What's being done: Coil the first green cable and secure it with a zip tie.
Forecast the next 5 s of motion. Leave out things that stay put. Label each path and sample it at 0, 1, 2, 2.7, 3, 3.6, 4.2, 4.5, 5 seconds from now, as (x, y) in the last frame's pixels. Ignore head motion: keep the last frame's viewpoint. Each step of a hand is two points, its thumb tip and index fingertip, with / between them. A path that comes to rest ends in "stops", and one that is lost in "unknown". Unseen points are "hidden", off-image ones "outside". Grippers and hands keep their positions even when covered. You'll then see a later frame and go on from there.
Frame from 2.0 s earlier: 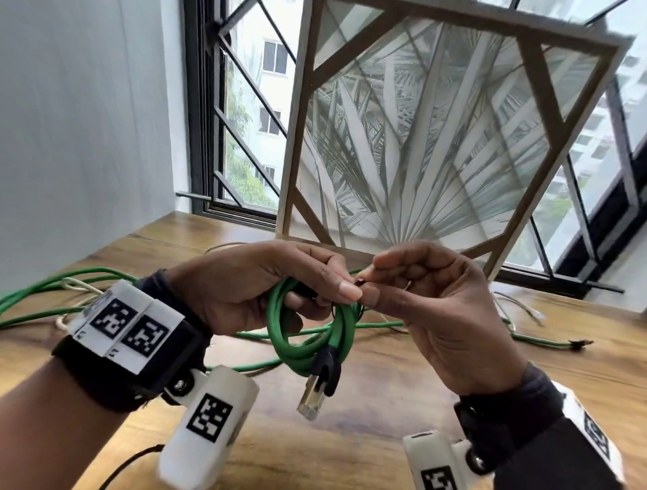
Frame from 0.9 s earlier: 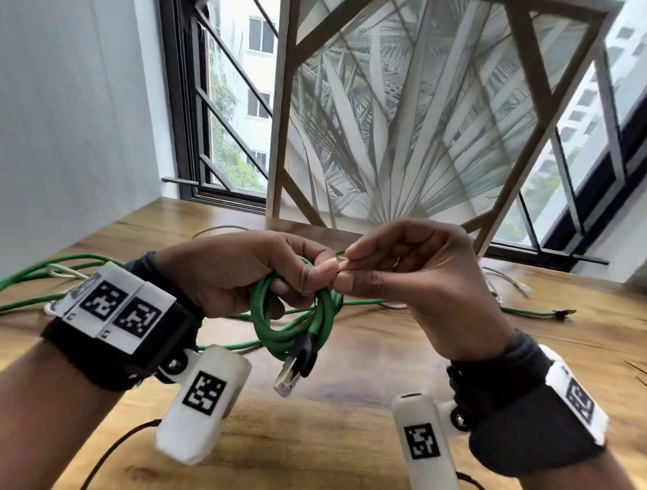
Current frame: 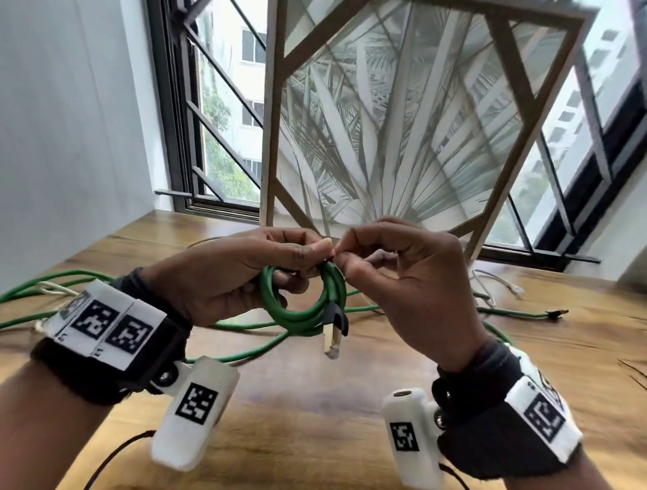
green ethernet cable: (303, 303) (295, 296) (294, 298) (291, 302) (291, 306) (303, 300) (309, 291) (300, 312) (310, 296)
black zip tie: (333, 255) (339, 234) (339, 239) (335, 244) (336, 253) (341, 252) (341, 260) (325, 284) (334, 269)
left hand: (333, 257)/(322, 267) (324, 240)/(314, 254) (325, 243)/(316, 254) (322, 251)/(314, 259) (323, 258)/(310, 264) (332, 251)/(327, 261) (333, 251)/(335, 260) (335, 266)/(330, 283) (335, 250)/(332, 266)
right hand: (339, 259)/(339, 255) (351, 257)/(357, 222) (353, 258)/(357, 224) (350, 264)/(354, 227) (346, 271)/(352, 232) (354, 256)/(357, 228) (352, 258)/(381, 243) (376, 248)/(410, 243) (346, 267)/(346, 263)

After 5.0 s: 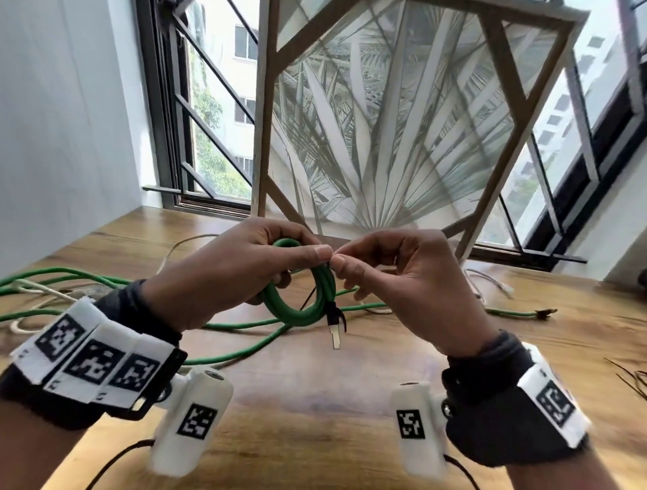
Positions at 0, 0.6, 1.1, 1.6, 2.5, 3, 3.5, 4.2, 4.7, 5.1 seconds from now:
green ethernet cable: (301, 295) (306, 277) (311, 274) (322, 274) (301, 277) (296, 293) (293, 297) (299, 293) (308, 300) (308, 298)
black zip tie: (326, 268) (316, 277) (317, 276) (326, 260) (344, 227) (329, 236) (329, 244) (327, 245) (339, 263) (340, 254)
left hand: (327, 248)/(324, 264) (324, 232)/(326, 243) (324, 230)/(319, 236) (336, 239)/(330, 236) (315, 224)/(317, 232) (322, 242)/(309, 245) (319, 251)/(311, 252) (320, 248)/(308, 259) (331, 263)/(324, 261) (328, 253)/(322, 262)
right hand: (338, 265)/(338, 261) (344, 240)/(328, 240) (348, 252)/(339, 249) (352, 247)/(330, 243) (355, 246)/(350, 231) (347, 249)/(343, 235) (347, 258)/(338, 243) (341, 259)/(341, 242) (344, 255)/(345, 258) (351, 246)/(353, 252)

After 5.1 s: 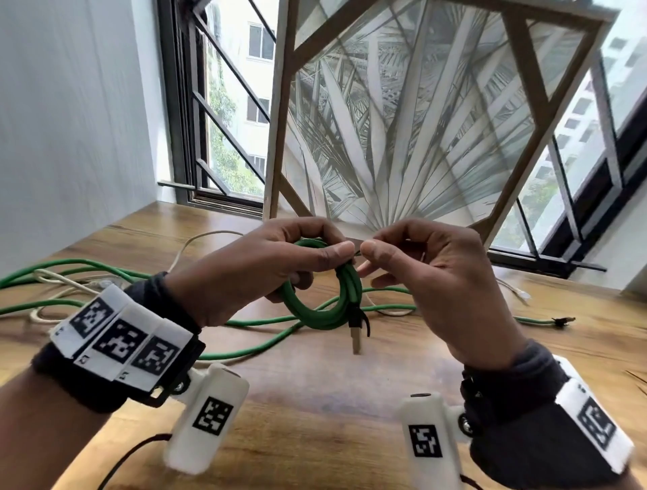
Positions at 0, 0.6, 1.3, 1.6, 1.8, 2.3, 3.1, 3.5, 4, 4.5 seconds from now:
green ethernet cable: (323, 298) (316, 299) (326, 284) (319, 292) (333, 277) (331, 235) (331, 236) (329, 248) (327, 239) (331, 250)
black zip tie: (357, 255) (349, 252) (341, 248) (341, 257) (350, 249) (353, 234) (359, 243) (354, 259) (358, 247) (360, 256)
left hand: (345, 253)/(338, 262) (333, 249)/(334, 260) (336, 244)/(338, 257) (333, 249)/(341, 260) (340, 245)/(346, 250) (337, 243)/(345, 212) (351, 256)/(362, 236) (342, 264)/(352, 253) (341, 245)/(349, 232) (343, 254)/(343, 243)
right hand: (369, 247)/(370, 253) (332, 268)/(334, 272) (351, 251)/(355, 263) (329, 288)/(339, 292) (374, 239)/(381, 253) (355, 251)/(358, 238) (361, 260)/(363, 245) (352, 268)/(372, 234) (367, 260)/(388, 230) (365, 258)/(373, 247)

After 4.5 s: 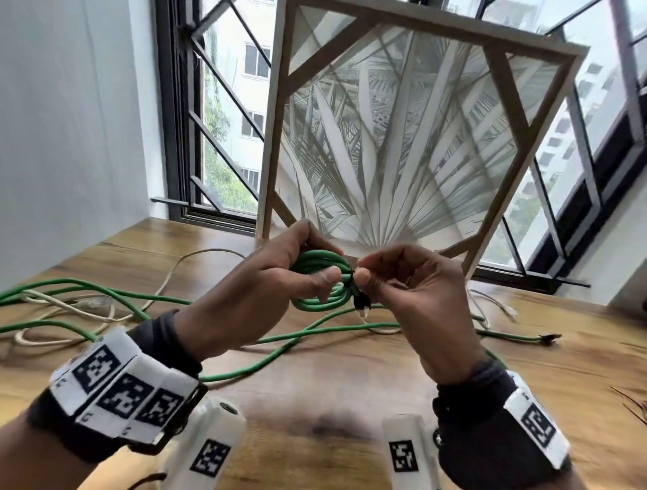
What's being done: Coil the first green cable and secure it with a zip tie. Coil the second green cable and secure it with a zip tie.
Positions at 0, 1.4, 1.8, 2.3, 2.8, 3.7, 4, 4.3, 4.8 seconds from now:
green ethernet cable: (321, 275) (302, 296) (333, 215) (363, 260) (376, 269) stops
black zip tie: (350, 281) (320, 262) (360, 205) (380, 252) (390, 262) stops
green ethernet cable: hidden (305, 278) (305, 278) (305, 278) (305, 278) (336, 241) (315, 252) (257, 235) (240, 176)
left hand: (334, 276)/(334, 265) (310, 245)/(308, 275) (319, 316)/(285, 325) (321, 319)/(287, 324) (320, 313)/(290, 316) (311, 215)/(292, 183) (301, 200)/(317, 190) (269, 179)/(253, 191) (197, 120)/(197, 160)
right hand: (355, 280)/(363, 268) (337, 299)/(341, 290) (375, 228)/(378, 228) (392, 266)/(402, 262) (435, 233)/(439, 237) (452, 186)/(455, 176) (347, 201)/(342, 183) (362, 203)/(361, 220) (331, 280)/(340, 341)

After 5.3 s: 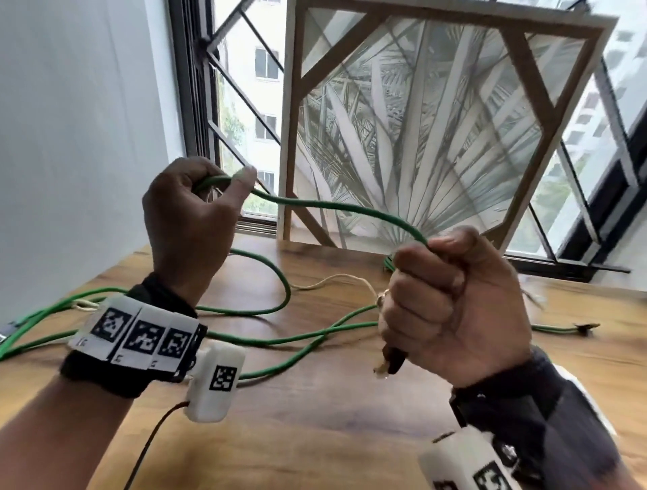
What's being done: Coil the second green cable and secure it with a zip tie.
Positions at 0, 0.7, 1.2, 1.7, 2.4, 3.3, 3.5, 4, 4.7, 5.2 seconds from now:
green ethernet cable: (293, 202) (386, 313) (376, 311) (365, 293) (360, 304) (377, 286) (378, 308) (394, 266) (368, 287) (362, 285)
left hand: (252, 165)/(231, 199) (381, 320)/(333, 326) (369, 328)/(324, 337) (359, 238)/(346, 243) (360, 237)/(348, 242) (397, 316)/(378, 348) (383, 328)/(357, 351) (373, 312)/(357, 310) (357, 241)/(341, 231) (350, 236)/(349, 239)
right hand: (419, 242)/(446, 269) (468, 215)/(477, 217) (402, 233)/(397, 234) (356, 283)/(335, 296) (374, 243)/(369, 349) (431, 216)/(443, 235) (437, 213)/(436, 227) (404, 225)/(398, 239) (367, 247)/(340, 296) (395, 224)/(368, 314)

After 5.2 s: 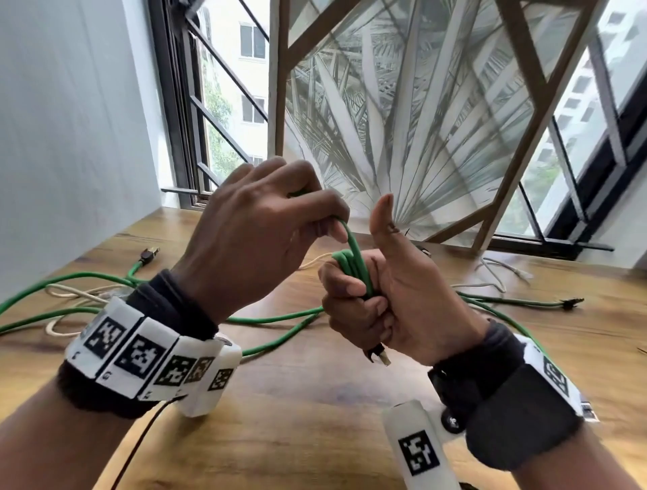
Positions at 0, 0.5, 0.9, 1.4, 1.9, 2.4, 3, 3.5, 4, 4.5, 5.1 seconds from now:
green ethernet cable: (353, 263) (361, 228) (352, 270) (408, 245) (415, 236) (360, 274) (367, 265) (377, 234) (425, 246) (419, 246) (366, 275)
left hand: (340, 208)/(340, 212) (330, 228)/(357, 223) (346, 275)/(343, 301) (355, 262)/(356, 256) (373, 244)/(366, 239) (350, 215)/(344, 217) (337, 208)/(353, 218) (352, 231)/(376, 225) (374, 279)/(396, 255) (381, 295)/(372, 295) (363, 253)/(349, 250)
right hand: (387, 194)/(359, 286) (380, 196)/(383, 247) (415, 202)/(419, 213) (475, 177)/(465, 191) (448, 175)/(434, 198) (356, 225)/(336, 260) (400, 186)/(378, 290) (456, 163)/(443, 216) (484, 184)/(489, 198) (457, 170)/(439, 203) (345, 222)/(344, 272)

